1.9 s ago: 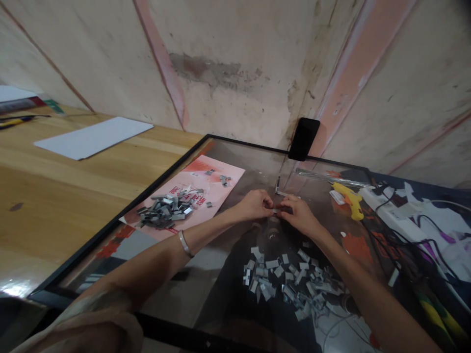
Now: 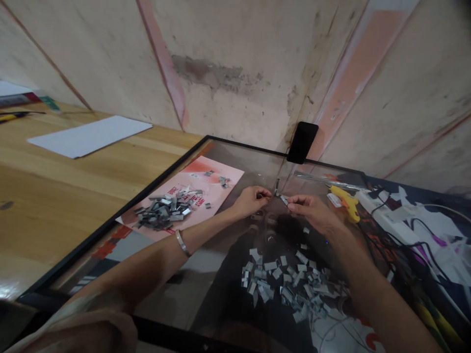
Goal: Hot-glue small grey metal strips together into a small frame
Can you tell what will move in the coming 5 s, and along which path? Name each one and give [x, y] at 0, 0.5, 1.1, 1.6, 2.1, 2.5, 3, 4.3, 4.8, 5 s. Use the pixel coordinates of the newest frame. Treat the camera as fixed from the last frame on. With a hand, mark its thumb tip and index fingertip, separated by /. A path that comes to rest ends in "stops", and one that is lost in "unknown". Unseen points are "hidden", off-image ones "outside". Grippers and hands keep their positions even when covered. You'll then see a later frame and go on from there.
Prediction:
grey metal strip assembly: [285, 201] [292, 200] [291, 199] [276, 206] [272, 213] [272, 217] [279, 218] [277, 213] stops
left hand: [269, 200]/[271, 197] [278, 202]/[279, 200] [281, 202]/[281, 203] [269, 195]/[271, 193] [270, 202]/[273, 199] [270, 204]/[273, 201] [276, 221]/[277, 213] [271, 216]/[276, 210] stops
right hand: [289, 207]/[288, 205] [295, 200]/[291, 200] [294, 200]/[292, 199] [283, 210]/[281, 208] [279, 216]/[278, 215] [282, 214]/[278, 208] [291, 214]/[288, 212] [288, 218]/[287, 213] stops

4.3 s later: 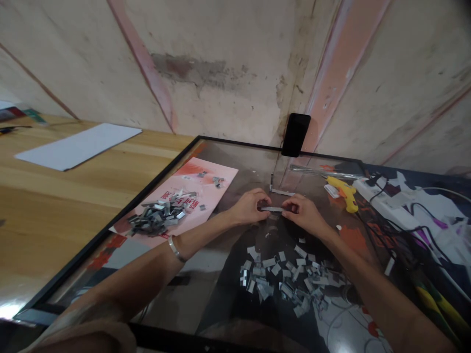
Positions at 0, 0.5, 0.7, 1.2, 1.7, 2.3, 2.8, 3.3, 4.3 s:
right hand: [284, 213]/[283, 208] [286, 214]/[284, 209] [286, 214]/[284, 209] [286, 215]/[285, 211] [285, 215]/[285, 212] [285, 213]/[285, 209] [290, 207]/[285, 209] [291, 203]/[286, 206] [298, 207]/[296, 213]

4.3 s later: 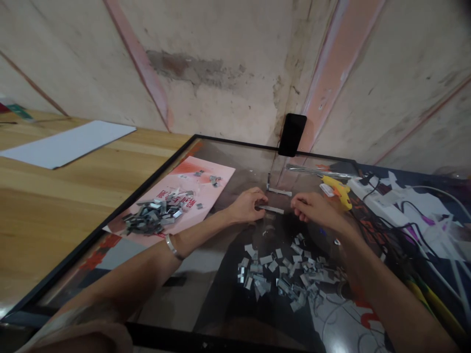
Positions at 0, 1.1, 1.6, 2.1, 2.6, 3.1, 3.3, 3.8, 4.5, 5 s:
right hand: [294, 205]/[293, 211] [281, 213]/[280, 209] stops

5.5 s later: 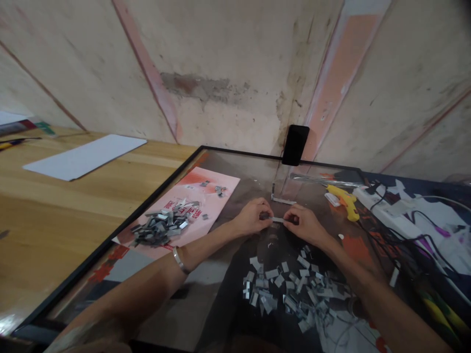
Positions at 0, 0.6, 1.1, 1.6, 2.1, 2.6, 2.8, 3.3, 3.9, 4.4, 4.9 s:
grey metal strip assembly: [277, 220] [277, 220] [277, 220] [274, 219] [271, 219] [274, 213] [279, 208] [284, 206] [279, 208] [279, 203] [277, 203]
left hand: [273, 220]/[274, 218] [273, 220]/[274, 218] [272, 221]/[274, 218] [269, 221]/[274, 217] [260, 216]/[270, 211] [266, 204]/[270, 205] [264, 198]/[269, 203] [278, 210]/[279, 206] [281, 213]/[280, 209] [276, 207]/[275, 204] [275, 207]/[275, 202]
right hand: [287, 223]/[286, 222] [287, 223]/[286, 222] [286, 223]/[285, 220] [284, 224]/[283, 220] [277, 224]/[277, 219] [282, 217]/[282, 217] [287, 212]/[287, 214] [290, 211]/[287, 211] [286, 212]/[286, 213] [295, 202]/[291, 203] [286, 213]/[286, 205]

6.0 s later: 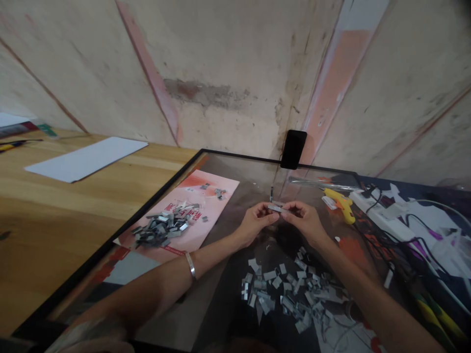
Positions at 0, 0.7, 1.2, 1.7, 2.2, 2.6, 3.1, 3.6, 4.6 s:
grey metal strip assembly: [275, 208] [289, 188] [285, 179] [278, 183] [277, 184] [278, 184] [278, 184] [279, 181] [289, 198]
left hand: [278, 217]/[277, 210] [270, 191]/[269, 191] [274, 189]/[272, 180] [273, 189]/[271, 181] [273, 189]/[272, 181] [272, 187]/[273, 180] [271, 185]/[273, 181] [274, 188]/[272, 180] [290, 200]/[288, 194]
right hand: [283, 214]/[284, 210] [296, 193]/[296, 192] [292, 182]/[292, 182] [287, 185]/[287, 184] [285, 186]/[287, 184] [286, 186]/[286, 184] [286, 186]/[286, 185] [287, 182]/[289, 182] [296, 200]/[292, 205]

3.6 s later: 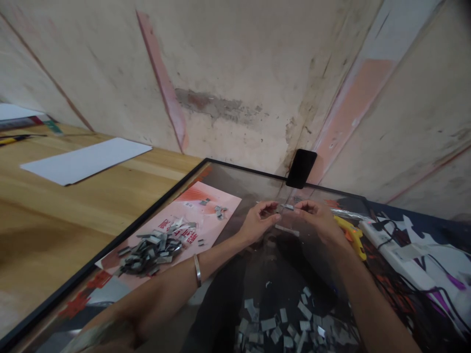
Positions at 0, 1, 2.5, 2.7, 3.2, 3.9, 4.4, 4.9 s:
grey metal strip assembly: [285, 208] [297, 235] [284, 209] [283, 209] [283, 210] [284, 210] [284, 209] [286, 213]
left hand: [280, 216]/[278, 205] [299, 242]/[297, 231] [277, 215]/[278, 205] [277, 216]/[278, 206] [277, 215]/[279, 206] [275, 214]/[278, 207] [276, 215]/[278, 207] [278, 216]/[276, 203]
right hand: [295, 211]/[296, 209] [305, 239]/[299, 243] [293, 214]/[294, 210] [293, 214]/[293, 210] [292, 214]/[292, 210] [293, 215]/[292, 210] [293, 214]/[294, 210] [295, 216]/[295, 213]

